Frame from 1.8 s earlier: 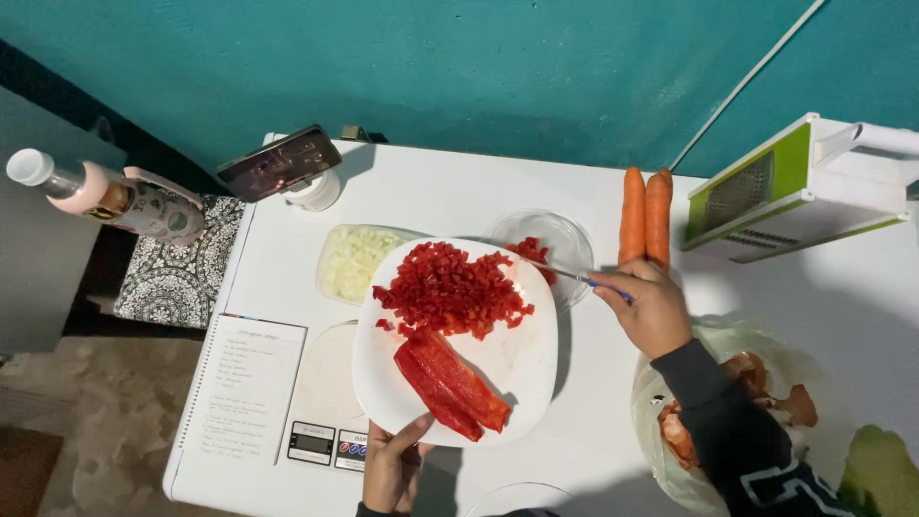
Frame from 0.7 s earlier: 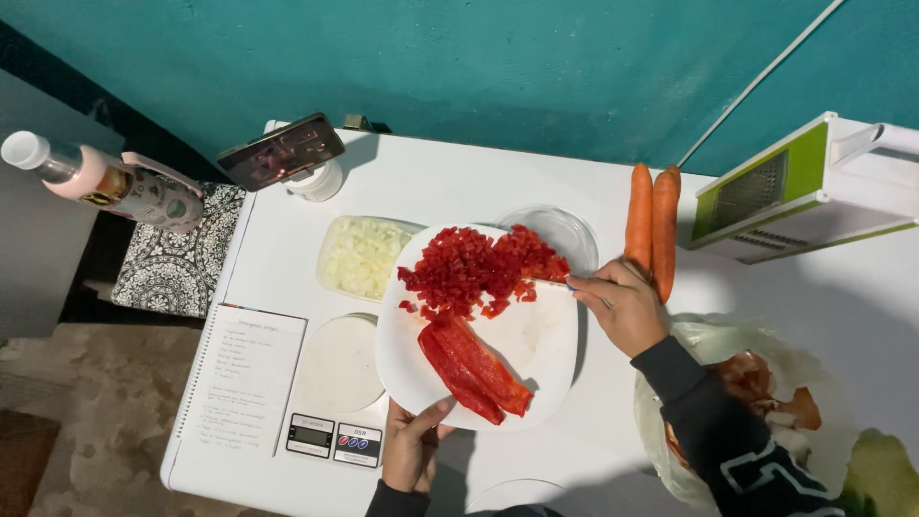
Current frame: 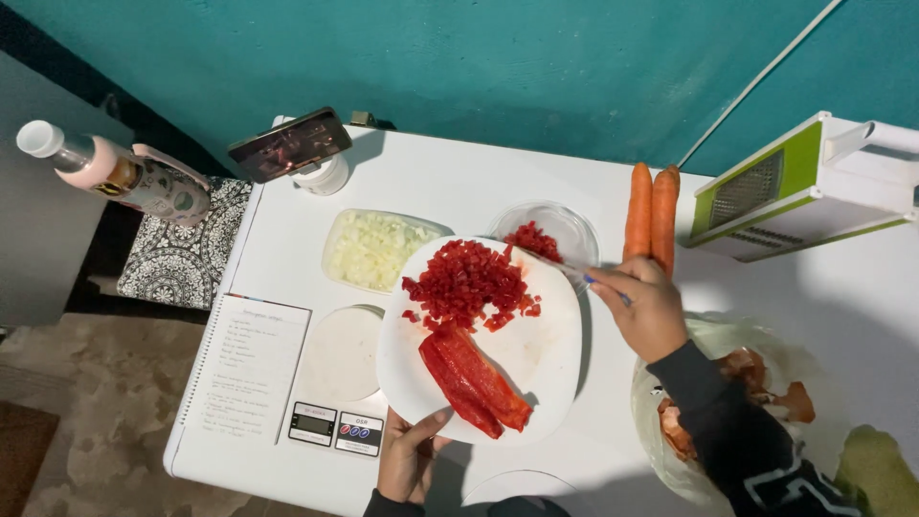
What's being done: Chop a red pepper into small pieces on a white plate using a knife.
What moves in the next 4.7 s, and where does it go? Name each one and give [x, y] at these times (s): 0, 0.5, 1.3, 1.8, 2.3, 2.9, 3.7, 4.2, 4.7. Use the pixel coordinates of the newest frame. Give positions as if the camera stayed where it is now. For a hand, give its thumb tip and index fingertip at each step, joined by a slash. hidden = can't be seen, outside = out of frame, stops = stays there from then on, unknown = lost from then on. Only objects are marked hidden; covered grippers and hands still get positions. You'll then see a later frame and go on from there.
white plate: [481, 340] [504, 339] [498, 339] [500, 345] [507, 344] [515, 344] [528, 343] [536, 345] [542, 347]
blue-handled knife: [577, 274] [560, 311] [571, 271] [563, 318] [578, 270] [543, 285] [560, 342] [532, 346] [536, 321]
pile of diced red pepper: [470, 284] [498, 278] [486, 273] [484, 280] [492, 275] [494, 282] [506, 279] [513, 279] [528, 274]
large red pepper piece: [474, 382] [497, 378] [491, 374] [492, 380] [501, 377] [510, 377] [522, 380] [528, 378] [536, 359]
left hand: [443, 415]/[426, 381] [465, 407]/[449, 370] [459, 407]/[443, 374] [458, 412]/[443, 378] [466, 411]/[452, 377] [471, 407]/[455, 373] [478, 407]/[466, 370] [484, 409]/[471, 372] [492, 408]/[477, 366]
right hand: [593, 291]/[590, 273] [582, 326]/[573, 308] [590, 287]/[585, 268] [590, 318]/[580, 301] [594, 284]/[587, 267] [562, 302]/[564, 284] [583, 355]/[578, 337] [558, 360]/[545, 340] [561, 340]/[553, 320]

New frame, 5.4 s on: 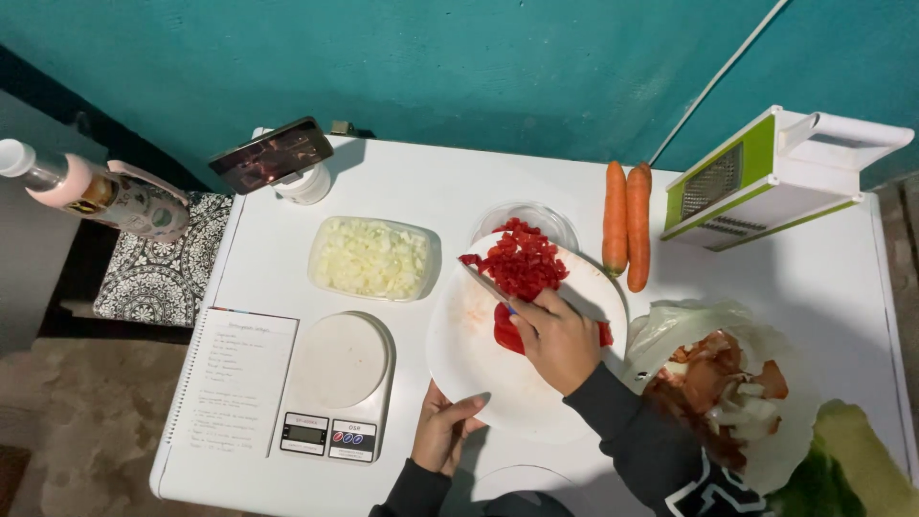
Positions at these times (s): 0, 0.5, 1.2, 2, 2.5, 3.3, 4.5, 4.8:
white plate: [527, 337] [523, 341] [517, 339] [511, 333] [512, 345] [508, 340] [504, 344] [503, 352]
blue-handled knife: [501, 297] [514, 291] [516, 281] [560, 353] [562, 310] [582, 347] [581, 274] [577, 261]
large red pepper piece: [528, 330] [518, 328] [515, 333] [510, 347] [521, 346] [538, 364] [493, 382] [492, 391]
left hand: [479, 401]/[464, 360] [473, 400]/[461, 361] [465, 403]/[454, 364] [460, 395]/[452, 359] [452, 404]/[445, 364] [450, 397]/[443, 362] [442, 400]/[441, 371] [438, 407]/[437, 379]
right hand: [516, 321]/[513, 300] [521, 310]/[524, 296] [522, 296]/[525, 286] [580, 361]/[575, 347] [584, 317]/[575, 303] [600, 365]/[591, 345] [597, 281]/[593, 274] [603, 272]/[594, 262]

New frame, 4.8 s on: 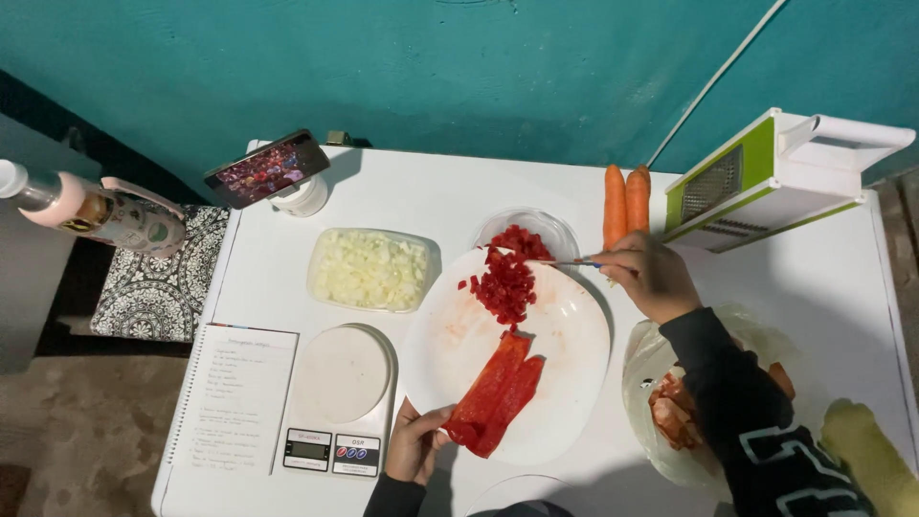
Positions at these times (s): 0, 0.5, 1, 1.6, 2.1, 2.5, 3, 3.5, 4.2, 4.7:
white plate: [505, 355] [513, 355] [518, 358] [520, 361] [520, 362] [520, 359] [520, 359] [531, 361] [533, 368] [527, 362]
blue-handled knife: [579, 263] [567, 327] [565, 332] [569, 286] [572, 265] [584, 307] [569, 256] [556, 289] [563, 270] [578, 265]
pile of diced red pepper: [508, 274] [510, 277] [517, 277] [522, 260] [519, 249] stops
large red pepper piece: [495, 395] [499, 395] [502, 413] [505, 413] [504, 415] [504, 412] [504, 413] [514, 416] [516, 423] [510, 416]
left hand: [442, 411]/[441, 383] [447, 410]/[446, 377] [454, 409]/[451, 375] [457, 409]/[453, 378] [455, 413]/[450, 381] [455, 409]/[451, 377] [455, 409]/[451, 378] [465, 410]/[463, 377] [469, 413]/[468, 383] [460, 412]/[457, 382]
right hand: [605, 274]/[596, 264] [587, 337]/[578, 321] [585, 341]/[575, 328] [588, 295]/[580, 282] [588, 278]/[582, 264] [611, 303]/[604, 294] [587, 273]/[582, 260] [561, 302]/[557, 288] [580, 287]/[576, 271] [589, 279]/[586, 266]

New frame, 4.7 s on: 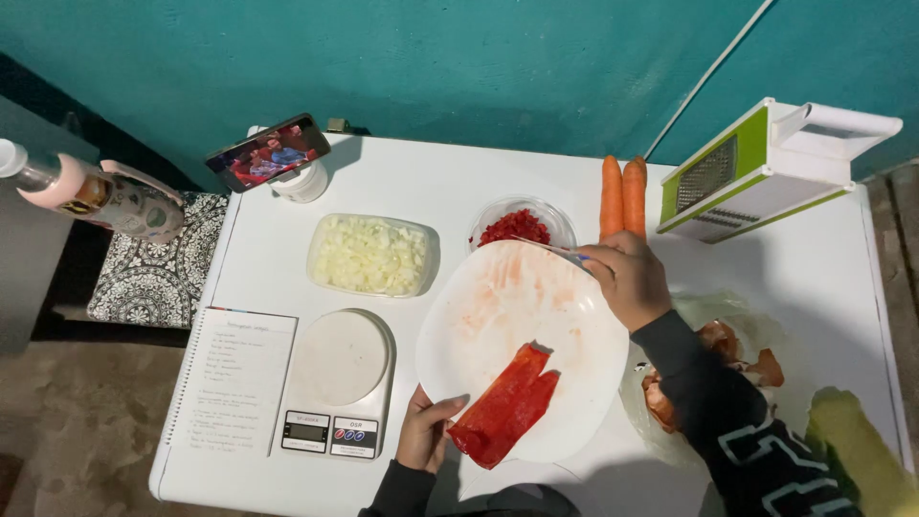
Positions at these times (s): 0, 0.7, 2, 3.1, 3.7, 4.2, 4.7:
white plate: [523, 352] [492, 373] [461, 402] [467, 401] [493, 414] [479, 434] [472, 414]
blue-handled knife: [573, 254] [563, 256] [524, 257] [533, 262] [547, 266] [547, 286] [543, 345]
pile of diced red pepper: [515, 230] [515, 230] [513, 249] [514, 249] [517, 248] [508, 254] [508, 254]
large red pepper piece: [505, 405] [477, 430] [454, 464] [458, 462] [481, 473] [468, 491] [468, 460]
left hand: [456, 401]/[453, 372] [430, 426]/[429, 398] [408, 466]/[402, 430] [410, 465]/[407, 433] [434, 474]/[431, 436] [413, 491]/[412, 452] [421, 472]/[415, 440]
right hand: [584, 269]/[581, 255] [575, 262]/[577, 250] [538, 263]/[536, 254] [540, 271]/[543, 263] [556, 277]/[556, 267] [559, 304]/[561, 290] [553, 363]/[559, 348]

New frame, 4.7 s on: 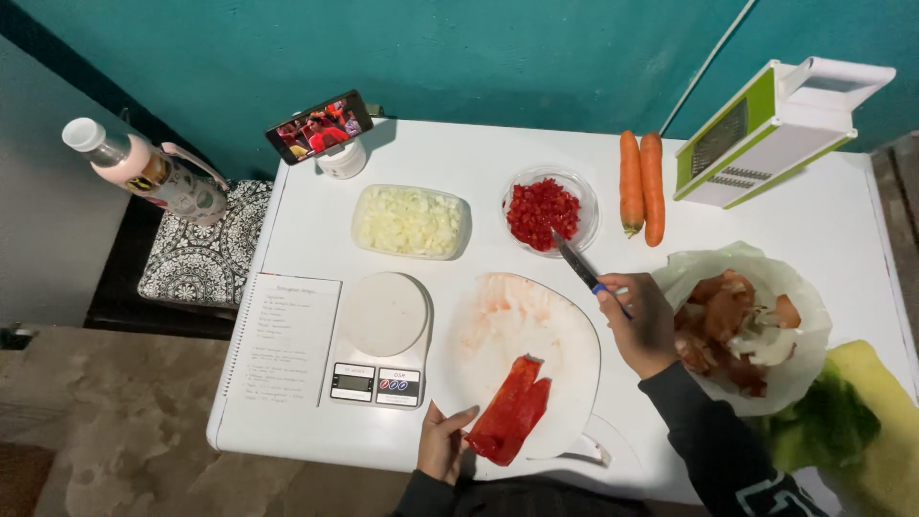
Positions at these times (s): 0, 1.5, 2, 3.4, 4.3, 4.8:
white plate: [514, 366] [536, 338] stops
blue-handled knife: [590, 280] [572, 378] [586, 364] [558, 401] [567, 351] [566, 353]
large red pepper piece: [510, 412] [531, 337] stops
left hand: [471, 412]/[463, 386] [490, 407]/[477, 373] [479, 405]/[463, 387] [507, 416]/[509, 394] [548, 370]/[535, 324] [544, 373]/[533, 319]
right hand: [600, 295]/[604, 283] [585, 393]/[580, 375] [602, 383]/[594, 359] [561, 421]/[562, 397] [572, 380]/[571, 354] [569, 379]/[566, 354]

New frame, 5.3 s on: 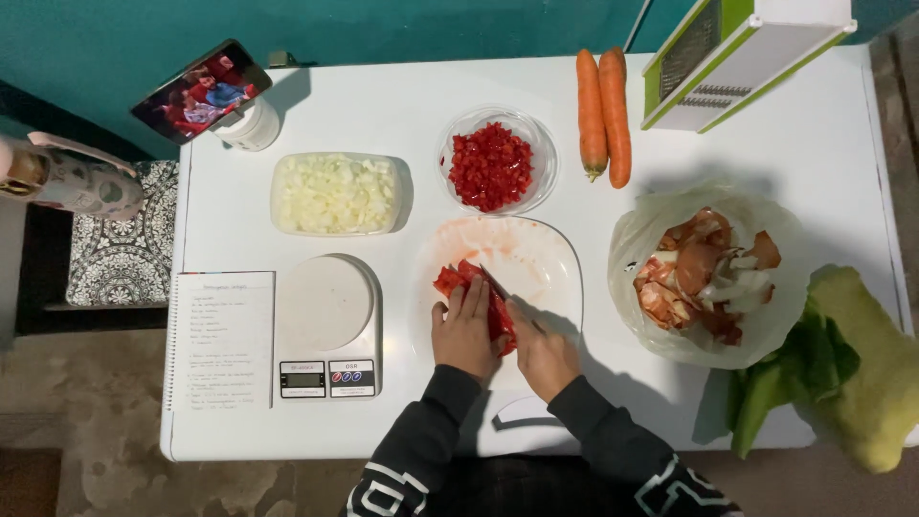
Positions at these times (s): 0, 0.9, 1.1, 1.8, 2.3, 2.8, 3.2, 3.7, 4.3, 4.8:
blue-handled knife: [511, 304] [512, 313] [532, 341] [515, 306] [515, 302] [496, 288] [526, 331] [548, 361] [504, 303] [495, 293]
right hand: [523, 332]/[512, 299] [526, 341]/[512, 303] [555, 372]/[537, 332] [523, 335]/[514, 302] [524, 329]/[513, 296] [509, 316]/[498, 282] [533, 356]/[523, 321] [567, 398]/[554, 363] [515, 329]/[505, 294] [512, 329]/[500, 289]

